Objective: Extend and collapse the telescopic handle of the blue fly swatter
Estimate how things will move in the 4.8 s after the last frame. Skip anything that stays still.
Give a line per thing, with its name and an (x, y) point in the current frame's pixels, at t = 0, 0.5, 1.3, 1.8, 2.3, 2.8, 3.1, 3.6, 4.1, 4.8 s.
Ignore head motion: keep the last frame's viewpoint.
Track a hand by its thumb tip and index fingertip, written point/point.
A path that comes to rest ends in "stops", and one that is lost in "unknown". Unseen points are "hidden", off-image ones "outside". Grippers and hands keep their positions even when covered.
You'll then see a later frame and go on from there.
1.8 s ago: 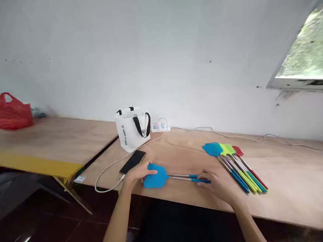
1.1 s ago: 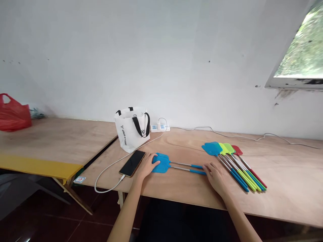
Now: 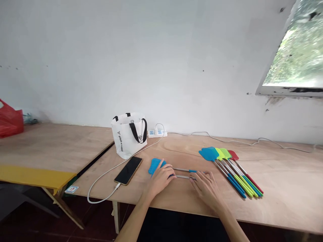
blue telescopic fly swatter: (177, 177) (182, 169) (182, 178) (190, 172) (183, 180) (186, 173) (185, 177) (180, 181) (179, 181) (176, 178)
blue telescopic fly swatter: (177, 169) (177, 169) (177, 169) (177, 169) (177, 169) (177, 169) (177, 169) (177, 169) (177, 169) (191, 160)
left hand: (176, 177)/(174, 177) (166, 170)/(163, 172) (180, 180)/(176, 183) (161, 170)/(161, 173) (179, 182)/(175, 185) (164, 173)/(164, 175) (174, 177)/(173, 179) (176, 184)/(176, 179) (176, 182)/(177, 179) (175, 171)/(175, 169)
right hand: (193, 179)/(192, 177) (215, 174)/(212, 170) (190, 179)/(187, 177) (230, 177)/(227, 174) (210, 180)/(209, 178) (215, 178)/(213, 177) (208, 180)/(206, 182) (191, 178)/(189, 177) (196, 175)/(193, 172) (206, 170)/(205, 167)

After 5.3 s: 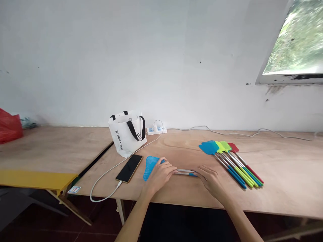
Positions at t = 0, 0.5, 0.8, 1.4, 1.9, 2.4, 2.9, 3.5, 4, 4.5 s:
blue telescopic fly swatter: (179, 170) (185, 167) (192, 165) (183, 174) (187, 167) (189, 168) (184, 175) (187, 167) (187, 169) (183, 176)
left hand: (177, 171)/(176, 173) (168, 167)/(168, 170) (164, 166)/(165, 169) (180, 175)/(179, 178) (167, 167)/(166, 171) (163, 166)/(165, 169) (181, 177)/(180, 180) (166, 168)/(167, 170) (167, 167)/(166, 171) (179, 177)/(179, 179)
right hand: (195, 174)/(190, 171) (211, 168)/(211, 165) (227, 167)/(226, 165) (189, 176)/(188, 177) (215, 169)/(215, 167) (220, 171)/(220, 172) (188, 177)/(187, 181) (220, 169)/(218, 165) unknown

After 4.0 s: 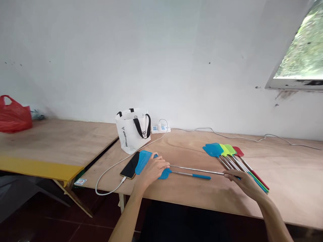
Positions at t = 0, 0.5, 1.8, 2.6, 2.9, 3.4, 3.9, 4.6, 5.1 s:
blue telescopic fly swatter: (181, 173) (181, 173) (181, 173) (181, 173) (181, 173) (181, 173) (181, 173) (181, 173) (175, 167)
blue telescopic fly swatter: (191, 169) (186, 176) (179, 163) stops
left hand: (171, 166)/(170, 170) (182, 176)/(182, 179) (182, 174)/(176, 178) stops

